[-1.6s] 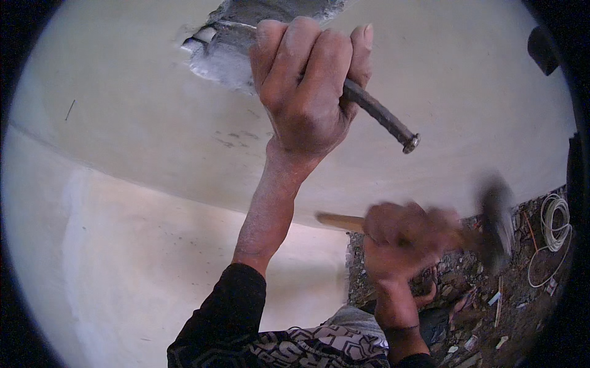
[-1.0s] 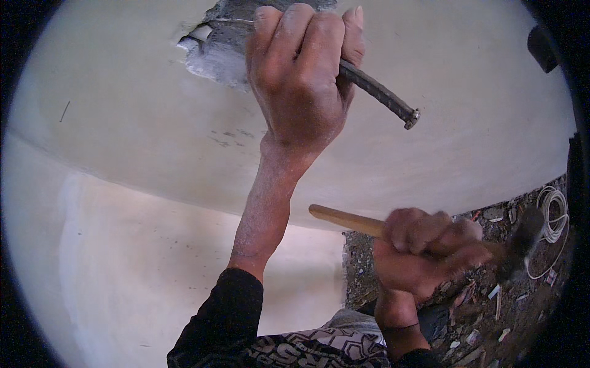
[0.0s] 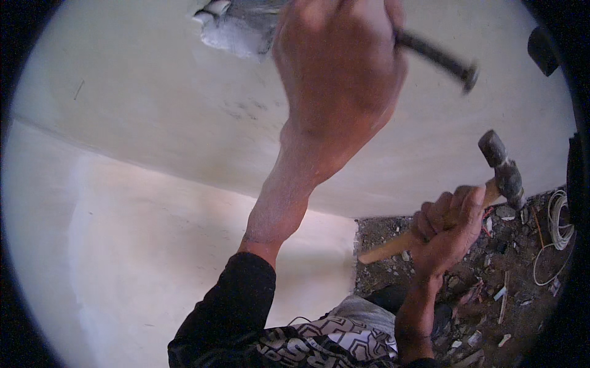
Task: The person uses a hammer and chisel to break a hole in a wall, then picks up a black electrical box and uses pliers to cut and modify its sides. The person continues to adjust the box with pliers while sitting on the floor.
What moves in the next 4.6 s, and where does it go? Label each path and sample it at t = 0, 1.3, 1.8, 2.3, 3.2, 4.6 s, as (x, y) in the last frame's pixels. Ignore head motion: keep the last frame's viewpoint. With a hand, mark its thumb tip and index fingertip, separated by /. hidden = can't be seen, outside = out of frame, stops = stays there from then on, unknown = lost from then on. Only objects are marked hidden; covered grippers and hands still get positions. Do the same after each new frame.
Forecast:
wooden-handled hammer: (452, 217) (464, 165) (438, 264) (430, 271) (454, 268) (456, 300)
steel rebar chisel: (373, 26) (350, 76) (392, 231) (406, 250) (445, 230) (445, 268)
left hand: (403, 17)/(382, 24) (415, 97)/(401, 87) (303, 211)/(278, 107) (219, 11)/outside (203, 9)/outside (427, 253)/(426, 237)
right hand: (482, 193)/(458, 207) (451, 157)/(432, 182) (399, 286)/(408, 252) (412, 282)/(426, 261) (448, 257)/(461, 247) (446, 290)/(456, 289)

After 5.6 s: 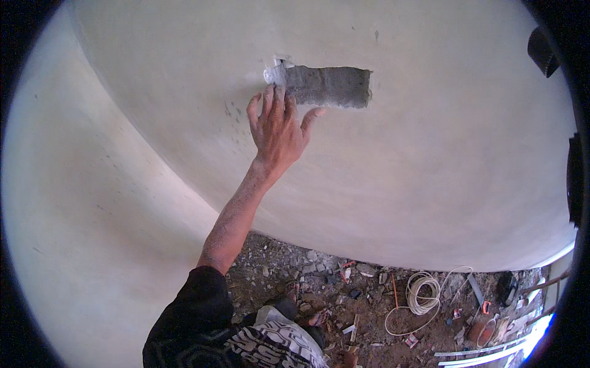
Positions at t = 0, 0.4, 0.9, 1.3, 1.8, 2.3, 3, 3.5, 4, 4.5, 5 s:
wooden-handled hammer: (338, 352) (345, 366) outside (331, 366) (340, 352) (346, 326) (334, 338) (347, 317) (343, 306) stops
black electrical box: (332, 279) (332, 279) (332, 279) (332, 279) (332, 279) (332, 279) (332, 279) (332, 279) (343, 268) stops
left hand: (322, 114)/(296, 90) (329, 101)/(302, 92) (269, 69)/(278, 66) (276, 66)/(278, 63) (280, 107)/(297, 103) (343, 292)/(341, 294) (281, 276)/(279, 278) (329, 272)/(327, 259) (329, 273)/(335, 264) (337, 273)/(343, 267) (338, 271)/(339, 271)
right hand: (341, 341)/(345, 342) (342, 352)/(346, 353) (332, 351)/(336, 352) (333, 345)/(337, 346) (335, 335)/(341, 336) (336, 319)/(343, 318) (329, 334)/(335, 335) (346, 311)/(349, 305) (338, 295)/(344, 293) (341, 279)/(343, 276) (340, 281)/(339, 278)

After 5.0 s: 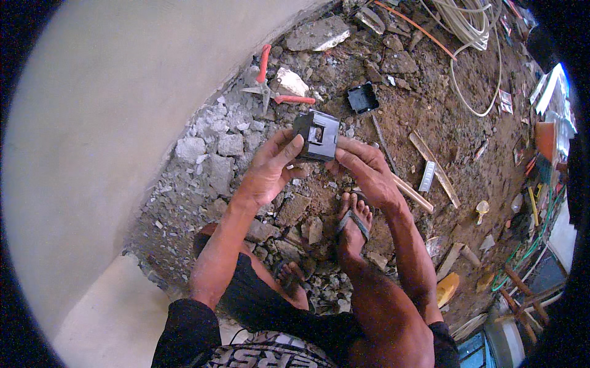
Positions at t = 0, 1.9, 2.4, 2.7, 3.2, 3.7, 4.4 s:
black electrical box: (316, 135) (188, 153) (238, 138) (244, 156) (282, 143) (305, 141) (312, 152)
orange hacksaw blade: (416, 26) (416, 26) (416, 26) (398, 16) (394, 57) (346, 173) (332, 163)
left hand: (298, 140)/(301, 130) (202, 138)/(205, 121) (228, 149)/(229, 125) (252, 168)/(254, 144) (297, 163)/(290, 126) (305, 153)/(304, 123) (301, 154)/(302, 123)
right hand: (338, 155)/(326, 147) (322, 111)/(319, 104) (409, 51)/(409, 40) (420, 45)/(418, 28) (422, 87)/(421, 76) (357, 192)/(350, 171) (336, 178)/(324, 155)

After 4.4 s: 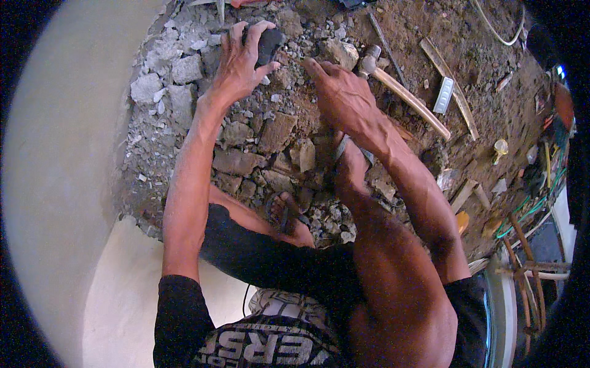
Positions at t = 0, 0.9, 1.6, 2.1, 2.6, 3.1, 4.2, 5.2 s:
orange hacksaw blade: (309, 64) (287, 57) (284, 59) (280, 56) (284, 59) (291, 63) (286, 61) (281, 58)
right hand: (326, 90)/(307, 62) (301, 81)/(294, 68) (300, 89)/(300, 74) (292, 83)/(291, 71) (292, 82)/(296, 74) (293, 83)/(294, 72) (302, 82)/(296, 69) (292, 80)/(289, 70)

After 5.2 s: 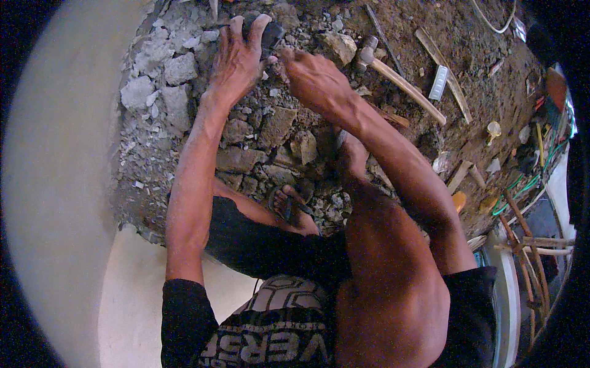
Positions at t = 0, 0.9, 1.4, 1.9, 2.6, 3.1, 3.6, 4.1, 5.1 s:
orange hacksaw blade: (286, 53) (297, 59) (309, 65) (300, 52) (300, 56) (285, 50) (282, 46) (289, 48) (297, 58)
right hand: (293, 74)/(288, 63) (297, 73)/(295, 70) (320, 85)/(320, 73) (316, 77)/(304, 57) (298, 73)/(299, 67) (299, 72)/(292, 59) (294, 69)/(290, 59) (302, 73)/(296, 60) (291, 77)/(292, 62)

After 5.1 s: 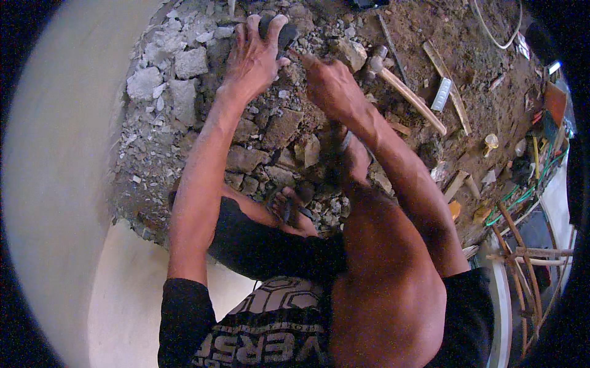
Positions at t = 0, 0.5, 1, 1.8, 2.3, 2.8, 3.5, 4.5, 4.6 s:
orange hacksaw blade: (306, 59) (304, 59) (297, 54) (292, 55) (325, 64) (314, 59) (300, 46) (309, 56) (295, 46)
left hand: (281, 53)/(282, 17) (278, 52)/(283, 19) (270, 48)/(280, 17) (274, 55)/(279, 18) (281, 53)/(280, 16) (286, 50)/(282, 16) stops
right hand: (299, 77)/(301, 63) (301, 79)/(303, 62) (299, 74)/(300, 66) (300, 79)/(294, 62) (332, 89)/(330, 71) (322, 78)/(319, 61) (308, 71)/(303, 56) (318, 77)/(312, 59) (306, 69)/(301, 52)

